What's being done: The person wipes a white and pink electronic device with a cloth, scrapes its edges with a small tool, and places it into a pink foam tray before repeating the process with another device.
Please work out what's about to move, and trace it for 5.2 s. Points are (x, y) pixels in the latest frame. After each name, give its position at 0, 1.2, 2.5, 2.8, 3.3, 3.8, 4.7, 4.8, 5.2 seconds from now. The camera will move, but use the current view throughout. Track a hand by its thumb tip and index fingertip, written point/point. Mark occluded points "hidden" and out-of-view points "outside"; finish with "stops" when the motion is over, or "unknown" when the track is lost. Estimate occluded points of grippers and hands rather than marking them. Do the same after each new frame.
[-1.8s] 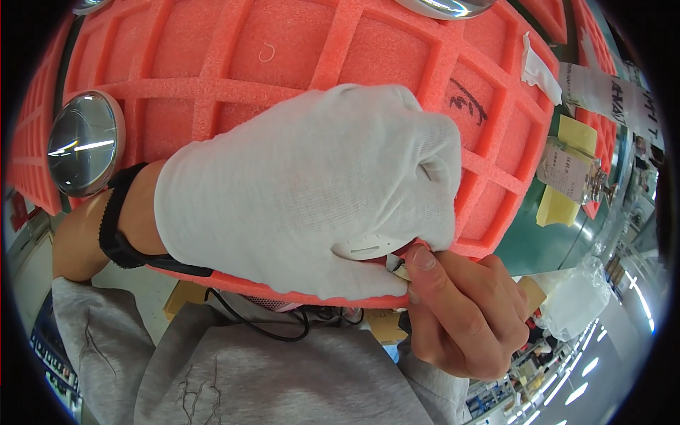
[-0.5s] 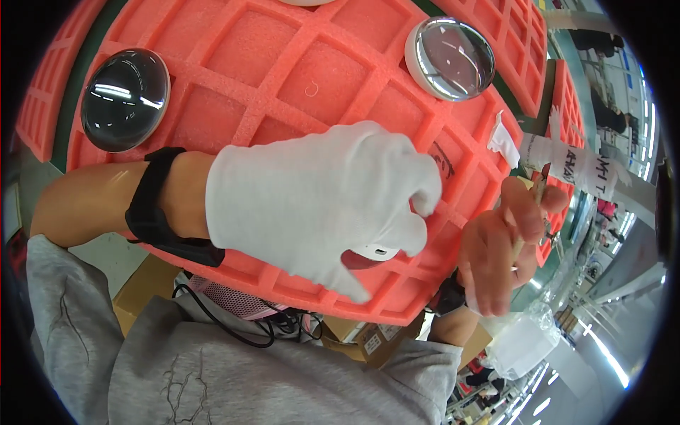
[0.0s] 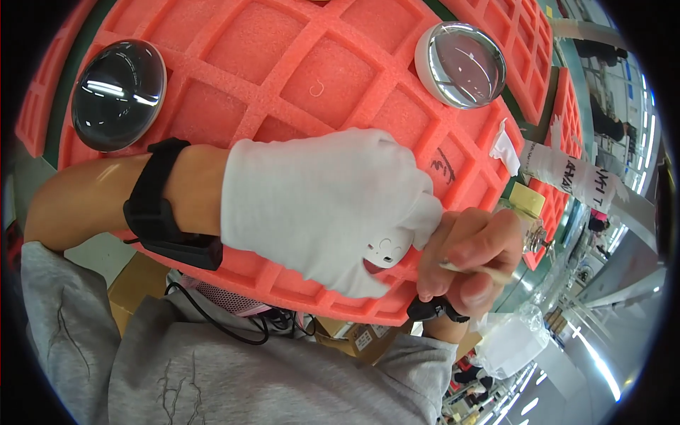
white and pink dome-shaped device: (382, 236) (378, 240) (374, 246) (373, 246) (371, 248) (370, 246) stops
small tape-wrapped scraping tool: (480, 270) (458, 283) (457, 287) (451, 291) (449, 302) (449, 296) (456, 294) (456, 296) (450, 289)
left hand: (342, 262)/(398, 230) (331, 251)/(385, 213) (320, 254)/(380, 213) (319, 255)/(383, 215) (332, 269)/(400, 229) (333, 272)/(401, 230) (335, 257)/(403, 224) (337, 254)/(404, 225) (338, 252)/(401, 219)
right hand: (482, 284)/(469, 251) (421, 304)/(433, 256) (368, 282)/(409, 268) (365, 291)/(410, 264) (367, 310)/(410, 271) (364, 302)/(410, 269) (370, 276)/(413, 266) (368, 279)/(411, 265) (370, 296)/(410, 260)

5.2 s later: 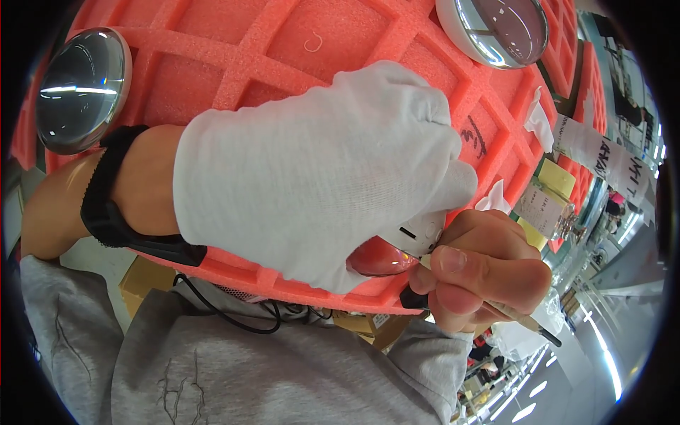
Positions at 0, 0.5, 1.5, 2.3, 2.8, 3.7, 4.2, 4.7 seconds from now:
white and pink dome-shaped device: (394, 229) (391, 230) (390, 230) (389, 230) (388, 230) (386, 232) (388, 234) (374, 243)
small tape-wrapped scraping tool: (487, 299) (485, 300) (494, 297) (495, 297) (495, 298) (505, 256) (505, 241) (471, 293)
left hand: (353, 238)/(428, 202) (364, 246)/(436, 206) (358, 243)/(419, 201) (353, 252)/(427, 199) (356, 258)/(427, 202) (360, 253)/(416, 204) (363, 256)/(420, 202) (352, 233)/(394, 196)
right hand: (389, 303)/(439, 258) (389, 312)/(439, 263) (378, 291)/(439, 261) (383, 295)/(436, 258) (383, 302)/(435, 261) (465, 263)/(460, 231) (481, 240)/(462, 221) (412, 272)/(419, 263)

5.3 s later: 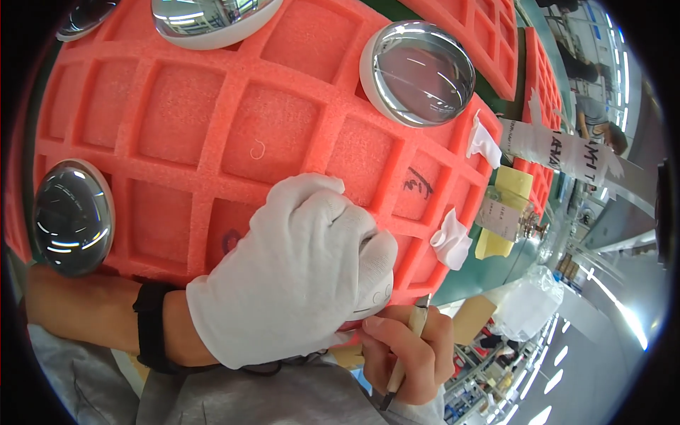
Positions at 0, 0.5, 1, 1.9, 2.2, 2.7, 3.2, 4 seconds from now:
white and pink dome-shaped device: (359, 295) (364, 299) (365, 298) (362, 301) (361, 300) (342, 280) (326, 287) (334, 283)
small tape-wrapped scraping tool: (406, 352) (397, 355) (397, 354) (385, 353) (387, 353) (382, 346) (417, 339) (397, 359)
left hand: (343, 298)/(365, 266) (343, 295)/(366, 253) (336, 303)/(362, 263) (334, 301)/(360, 264) (337, 301)/(358, 265) (316, 302)/(364, 269) (309, 309)/(376, 264) (325, 299)/(381, 269)
right hand: (362, 327)/(366, 323) (366, 322)/(368, 323) (368, 319)/(376, 322) (348, 325)/(361, 333) (342, 326)/(364, 328) (331, 313)/(377, 303) (389, 339)/(408, 299) (354, 344)/(396, 331)

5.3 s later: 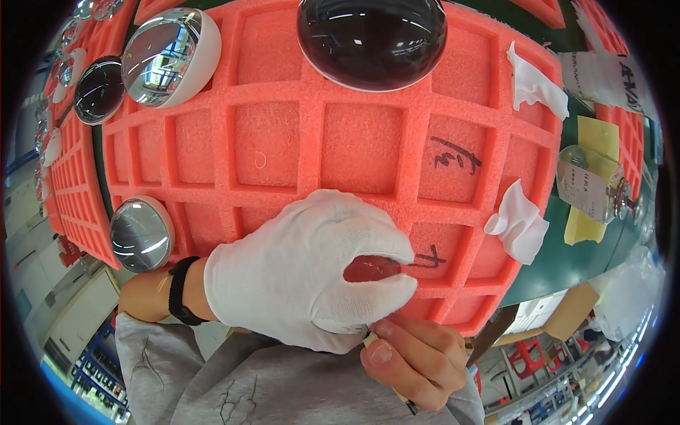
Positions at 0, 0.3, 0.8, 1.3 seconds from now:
right hand: (363, 336)/(373, 345) (370, 332)/(375, 346) (378, 337)/(383, 350) (378, 337)/(382, 351)

